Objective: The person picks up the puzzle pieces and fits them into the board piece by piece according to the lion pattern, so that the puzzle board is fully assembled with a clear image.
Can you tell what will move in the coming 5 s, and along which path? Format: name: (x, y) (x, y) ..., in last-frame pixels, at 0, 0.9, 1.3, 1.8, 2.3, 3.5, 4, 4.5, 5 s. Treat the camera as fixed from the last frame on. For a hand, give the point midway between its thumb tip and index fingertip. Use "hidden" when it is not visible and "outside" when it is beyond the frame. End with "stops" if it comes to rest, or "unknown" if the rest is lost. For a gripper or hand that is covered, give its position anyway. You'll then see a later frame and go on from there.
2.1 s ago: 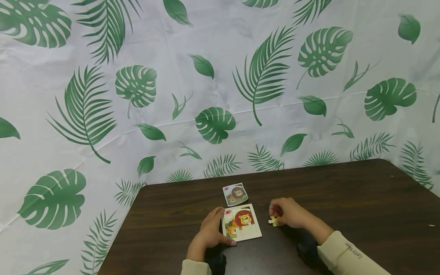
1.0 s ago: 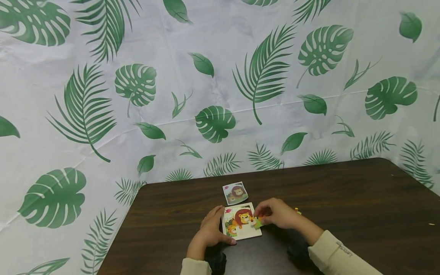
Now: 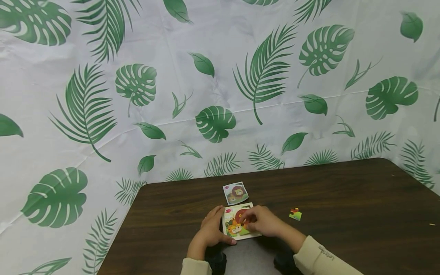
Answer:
right hand: (245, 225) (242, 227) (243, 227) (244, 228) (246, 227) (260, 207) (276, 203) (288, 204) (296, 211)

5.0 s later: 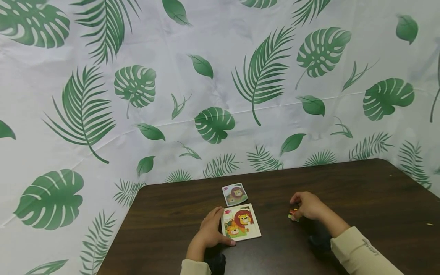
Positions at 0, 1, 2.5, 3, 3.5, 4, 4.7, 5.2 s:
red, orange and green puzzle piece: (294, 214) (294, 214) (270, 215) (256, 221) (251, 226) stops
right hand: (294, 211) (298, 214) (271, 212) (257, 218) (252, 223) stops

